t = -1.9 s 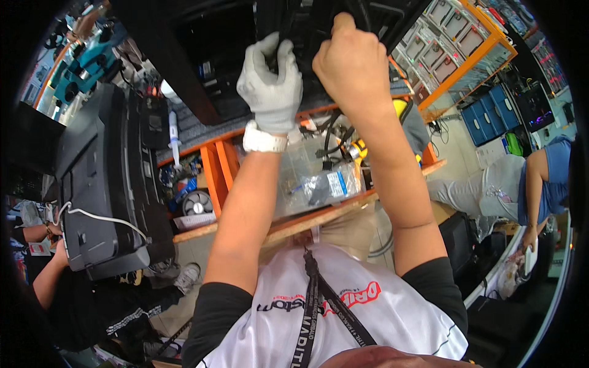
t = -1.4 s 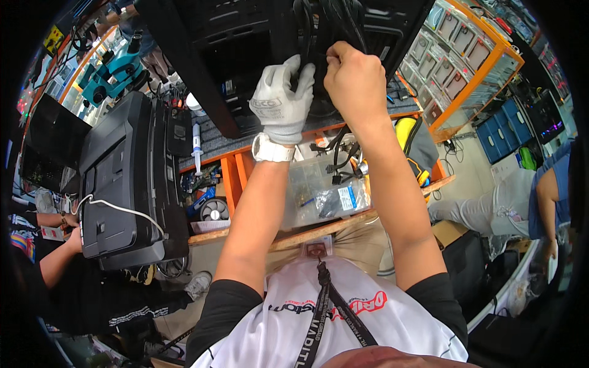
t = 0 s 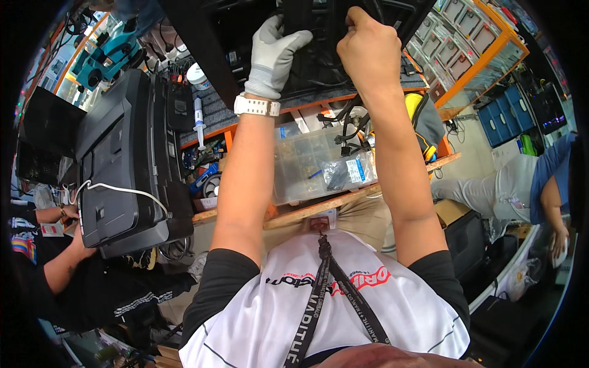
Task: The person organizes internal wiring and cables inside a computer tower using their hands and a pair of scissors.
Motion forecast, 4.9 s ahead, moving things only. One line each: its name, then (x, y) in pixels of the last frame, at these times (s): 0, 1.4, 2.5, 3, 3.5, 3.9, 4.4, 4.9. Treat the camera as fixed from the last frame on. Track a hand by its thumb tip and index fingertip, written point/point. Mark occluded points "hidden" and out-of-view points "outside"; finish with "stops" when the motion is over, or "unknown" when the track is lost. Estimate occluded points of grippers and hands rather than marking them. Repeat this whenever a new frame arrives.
black zip tie: (333, 26) (319, 26) (316, 32) (326, 27) (327, 27) (326, 33) stops
left hand: (312, 35)/(298, 23) (296, 29)/(291, 22) (315, 35)/(316, 27) (317, 31)/(323, 18) (319, 28)/(321, 21) (321, 35)/(318, 31) (316, 30)/(309, 27) (318, 27)/(308, 25)
right hand: (354, 27)/(351, 20) (333, 32)/(335, 27) (322, 34)/(324, 23) (333, 26)/(332, 23) (334, 31)/(333, 26) (332, 34)/(329, 25) stops

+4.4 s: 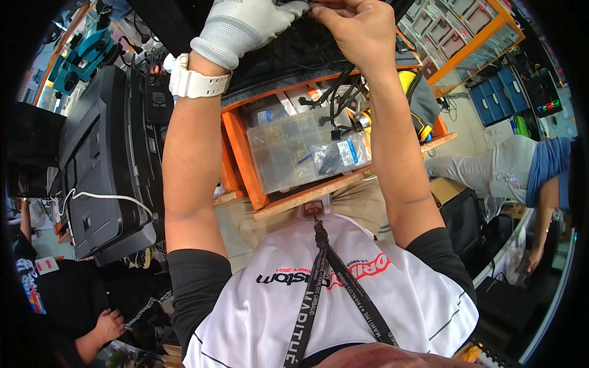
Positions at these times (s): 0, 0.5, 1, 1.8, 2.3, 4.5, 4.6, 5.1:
left hand: (301, 4)/(293, 1) (302, 0)/outside (304, 3)/(293, 1) (304, 5)/(298, 2) (306, 9)/outside (303, 9)/outside (311, 13)/outside (301, 11)/outside
right hand: (317, 8)/outside (320, 4)/outside (320, 4)/outside (321, 4)/outside (324, 3)/outside (329, 1)/(340, 6) (330, 3)/(339, 7) (325, 7)/(333, 8)

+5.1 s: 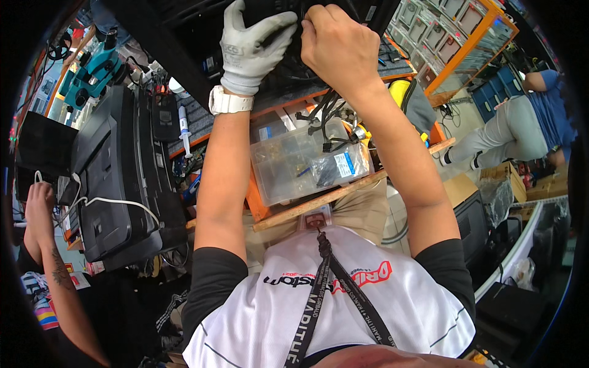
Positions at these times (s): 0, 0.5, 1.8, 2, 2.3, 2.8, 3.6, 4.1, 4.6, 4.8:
yellow and black scissors: hidden hidden (363, 148) (363, 148) (363, 148) (361, 152) (369, 146) (299, 129) (205, 141) (263, 137)
orange SATA cable: hidden hidden hidden hidden hidden (366, 169) (386, 150) (396, 163) (359, 143) (309, 141)
clear plastic organizer box: (306, 163) (306, 163) (306, 163) (306, 163) (312, 158) (309, 158) (257, 155) stops
left hand: (289, 32)/(290, 18) (287, 25)/(283, 17) (275, 62)/(257, 49) (317, 170)/(321, 159) (298, 197)/(313, 158) (299, 200)/(289, 152) (356, 169)/(356, 149) (269, 132)/(272, 122) (166, 156)/(170, 143) (264, 182)/(267, 166)
right hand: (308, 27)/(315, 26) (313, 23)/(316, 22) (403, 136)/(407, 127) (390, 147)/(385, 132) (368, 133)/(356, 115) (367, 138)/(365, 126) (386, 131)/(382, 129) (398, 142)/(390, 137) (374, 144)/(365, 141) (347, 137)/(343, 143)

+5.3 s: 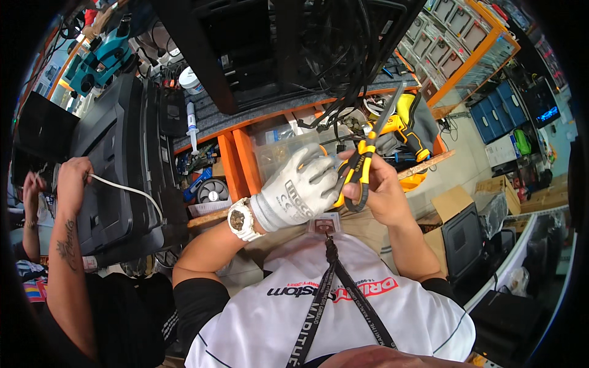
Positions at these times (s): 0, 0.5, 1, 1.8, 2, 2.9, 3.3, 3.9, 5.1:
yellow and black scissors: (367, 145) (363, 125) (350, 89) (328, 43) (327, 44) (322, 45) (322, 43) (323, 94) (323, 95)
bundle of black power cables: (354, 60) (354, 60) (354, 16) (359, 23) (359, 24) (360, 31) (361, 30) (358, 56) (358, 56)
left hand: (323, 199)/(335, 188) (334, 50)/(340, 36) (364, 61)/(359, 58) (362, 67)/(356, 60) (365, 68)/(358, 61) (368, 71)/(358, 59) (368, 71)/(357, 56) (319, 33)/(299, 24) (328, 31)/(330, 28)
right hand: (345, 192)/(345, 154) (352, 153)/(348, 125) (338, 136)/(339, 120) (327, 128)/(336, 100) (325, 125)/(333, 99) (312, 130)/(323, 100) (311, 129)/(323, 98) (313, 118)/(316, 94) (309, 116)/(318, 90)

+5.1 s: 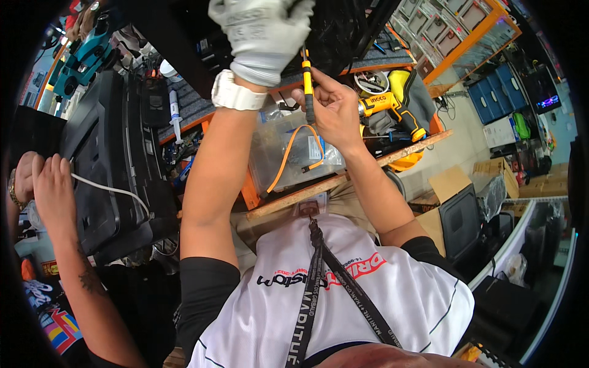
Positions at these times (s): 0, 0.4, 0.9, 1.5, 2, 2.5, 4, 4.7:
yellow and black scissors: (306, 74) (337, 115) (425, 101) stops
bundle of black power cables: (339, 37) (339, 37) (339, 37) (339, 37) (339, 37) (339, 37) (282, 35) (264, 31)
black zip tie: hidden hidden hidden hidden hidden (292, 132) (348, 56) (313, 16)
left hand: (309, 4)/(310, 1) (215, 14)/(196, 2) (193, 87)/(182, 88) (280, 163)/(271, 154) (281, 161)/(276, 155) (291, 147)/(285, 139) (263, 86)/(253, 73) (234, 84)/(228, 63)
right hand: (293, 96)/(303, 68) (330, 144)/(337, 100) (436, 104)/(431, 91) (308, 159)/(302, 148) (311, 164)/(300, 150) (303, 130)/(295, 123) (362, 56)/(359, 48) (316, 31)/(320, 29)

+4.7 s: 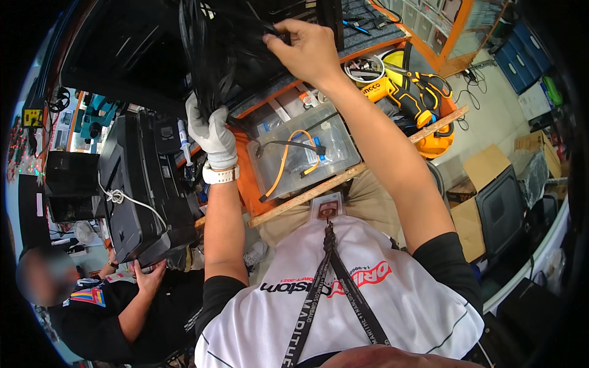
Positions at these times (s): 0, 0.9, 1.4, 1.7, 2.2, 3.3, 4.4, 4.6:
bundle of black power cables: (210, 64) (278, 51) (322, 30) (323, 32) (319, 28) (329, 25) (337, 30) (329, 32)
left hand: (218, 109)/(208, 93) (247, 75)/(236, 69) (242, 75)/(235, 75) (267, 78)/(267, 82) (261, 73)/(245, 73) (272, 60)/(258, 56) (276, 56)/(270, 58) (268, 57)/(258, 58)
right hand: (269, 40)/(277, 35) (270, 67)/(272, 59) (288, 58)/(290, 49) (289, 53)/(290, 58) (276, 60)/(273, 59) (291, 61)/(289, 58) (293, 52)/(293, 57) (298, 51)/(295, 50)

